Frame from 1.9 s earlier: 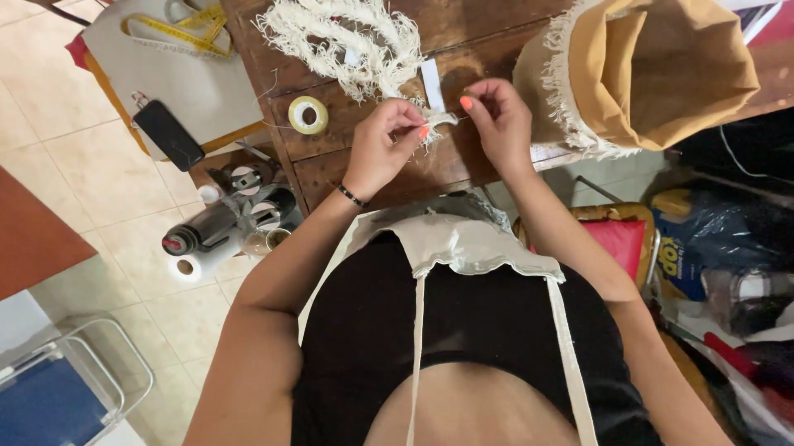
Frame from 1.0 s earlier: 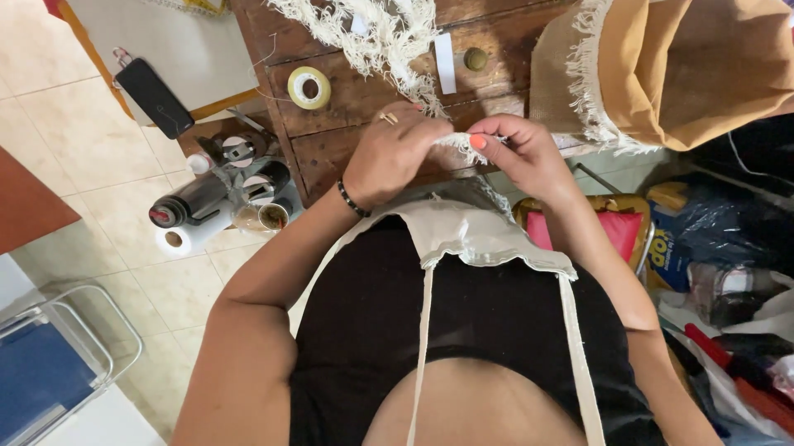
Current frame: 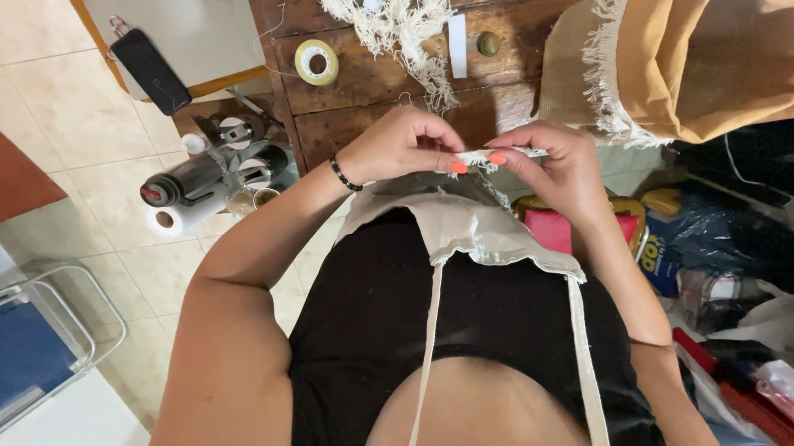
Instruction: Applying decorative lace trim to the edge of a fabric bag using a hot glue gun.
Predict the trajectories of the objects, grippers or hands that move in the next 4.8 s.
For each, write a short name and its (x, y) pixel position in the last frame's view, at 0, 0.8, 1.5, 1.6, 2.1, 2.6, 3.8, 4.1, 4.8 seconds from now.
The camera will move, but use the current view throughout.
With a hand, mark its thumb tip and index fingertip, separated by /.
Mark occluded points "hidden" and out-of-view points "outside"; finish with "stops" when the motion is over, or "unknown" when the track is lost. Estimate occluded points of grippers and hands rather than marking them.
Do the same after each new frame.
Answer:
short piece of cream fringe trim: (479, 160) (481, 163) (478, 138) (478, 139) (480, 143) (471, 126) (409, 176) (383, 146) (379, 147)
dark olive round button: (489, 43) (489, 43) (489, 43) (489, 43) (489, 43) (489, 43) hidden hidden (375, 129)
left hand: (464, 173)/(462, 160) (473, 165)/(480, 148) (483, 120)/(490, 111) (487, 121)/(494, 111) (478, 134)/(485, 128) (467, 114)/(471, 104) (396, 166)/(404, 165) (379, 127)/(381, 129) (373, 115)/(367, 138)
right hand: (489, 158)/(492, 147) (484, 161)/(485, 156) (489, 141)/(484, 141) (487, 143)/(482, 137) (469, 143)/(472, 123) (456, 138)/(457, 130) (494, 74)/(494, 51) (481, 49)/(492, 33) (377, 130)/(379, 119)

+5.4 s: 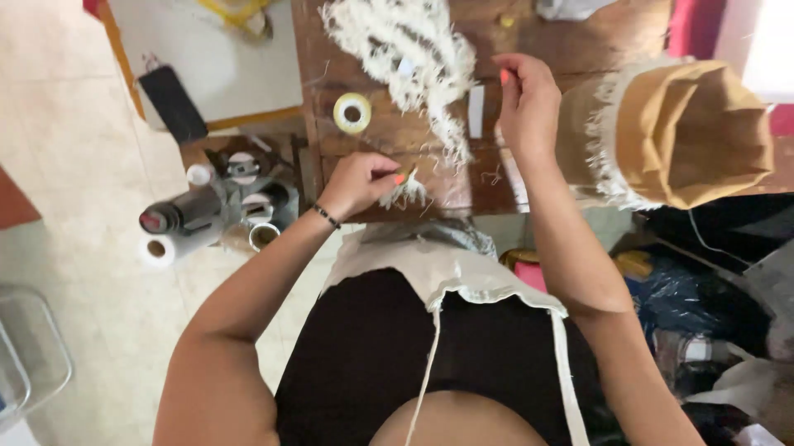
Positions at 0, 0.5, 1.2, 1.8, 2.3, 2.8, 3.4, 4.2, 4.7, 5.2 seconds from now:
short piece of cream fringe trim: (407, 190) (405, 190) (413, 194) (408, 191) (401, 191) (409, 197) (483, 205) (600, 206) stops
dark olive round button: (404, 173) (400, 172) (400, 175) (389, 174) hidden hidden hidden hidden hidden hidden
small golden yellow button: (506, 20) (463, 96) (414, 182) (415, 177) (400, 178) (433, 191) (479, 208) (612, 193) (606, 186) (607, 186)
left hand: (403, 177)/(403, 173) (399, 181)/(400, 167) (399, 185)/(404, 163) (395, 185)/(393, 166) (377, 166)/(380, 152) (407, 183)/(396, 184) (475, 204)/(489, 195) (617, 194)/(624, 203) (604, 181)/(613, 202) (609, 182)/(615, 201)
right hand: (514, 75)/(498, 61) (487, 49)/(493, 48) (418, 183)/(419, 170) (417, 177)/(418, 172) (409, 172)/(406, 170) (410, 179)/(408, 181) (485, 212)/(498, 193) (572, 333)/(584, 323) (562, 338)/(571, 328) (555, 331)/(562, 320)

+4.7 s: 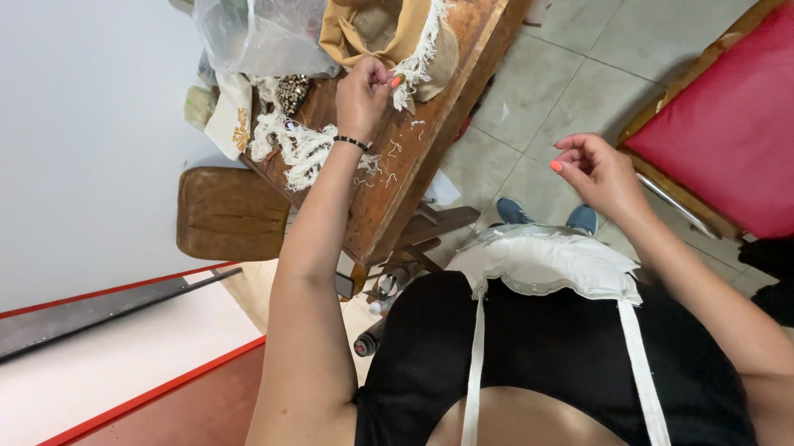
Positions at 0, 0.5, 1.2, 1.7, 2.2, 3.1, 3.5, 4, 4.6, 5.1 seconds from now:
short piece of cream fringe trim: (403, 93) (405, 91) (417, 75) (409, 171) (375, 213) (371, 217) (374, 201) (382, 221) (360, 181) (416, 100)
dark olive round button: hidden hidden hidden hidden hidden hidden (375, 218) (377, 208) (352, 173) (412, 97)
small golden yellow button: (399, 78) (401, 77) (411, 126) (417, 157) hidden hidden hidden hidden hidden hidden
left hand: (383, 83)/(385, 87) (386, 79)/(387, 84) (399, 63)/(403, 63) (406, 159)/(391, 159) (368, 198)/(361, 200) (367, 218)/(363, 216) (379, 221)/(376, 216) (378, 213)/(371, 198) (355, 175)/(351, 172) (417, 101)/(417, 96)
right hand: (554, 166)/(559, 150) (549, 168)/(552, 153) (547, 160)/(546, 148) (413, 169)/(408, 156) (375, 207)/(365, 198) (376, 210)/(366, 204) (375, 187)/(370, 179) (387, 202)/(379, 198) (364, 169)/(364, 165) (427, 89)/(427, 79)

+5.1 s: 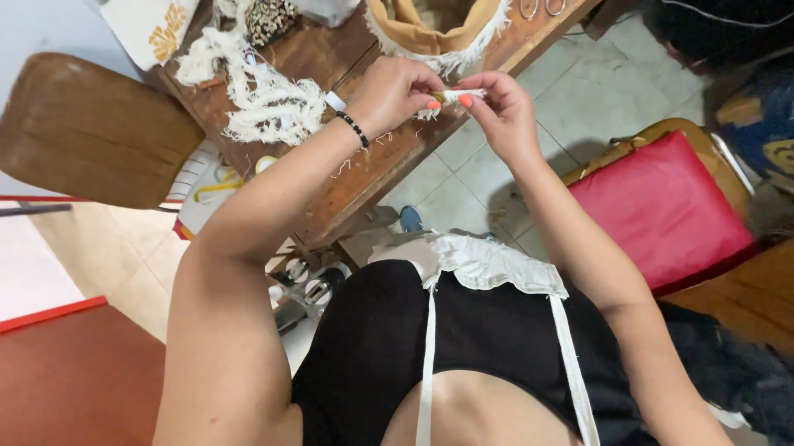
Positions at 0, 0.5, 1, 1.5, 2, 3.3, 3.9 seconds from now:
short piece of cream fringe trim: (444, 102) (442, 80) (441, 75) (443, 72) (435, 58) (326, 197) (320, 188)
dark olive round button: (438, 95) (433, 67) (434, 63) (440, 61) (432, 42) (317, 192) hidden
left hand: (441, 102)/(444, 97) (430, 68)/(434, 61) (433, 68)/(426, 50) (442, 65)/(427, 56) (437, 43)/(417, 38) (317, 194)/(312, 190) (303, 185)/(301, 179)
right hand: (462, 95)/(465, 85) (480, 90)/(488, 81) (480, 112)/(486, 104) (471, 87)/(480, 78) (521, 138)/(525, 138) (352, 182)/(347, 176) (428, 159)/(426, 155)

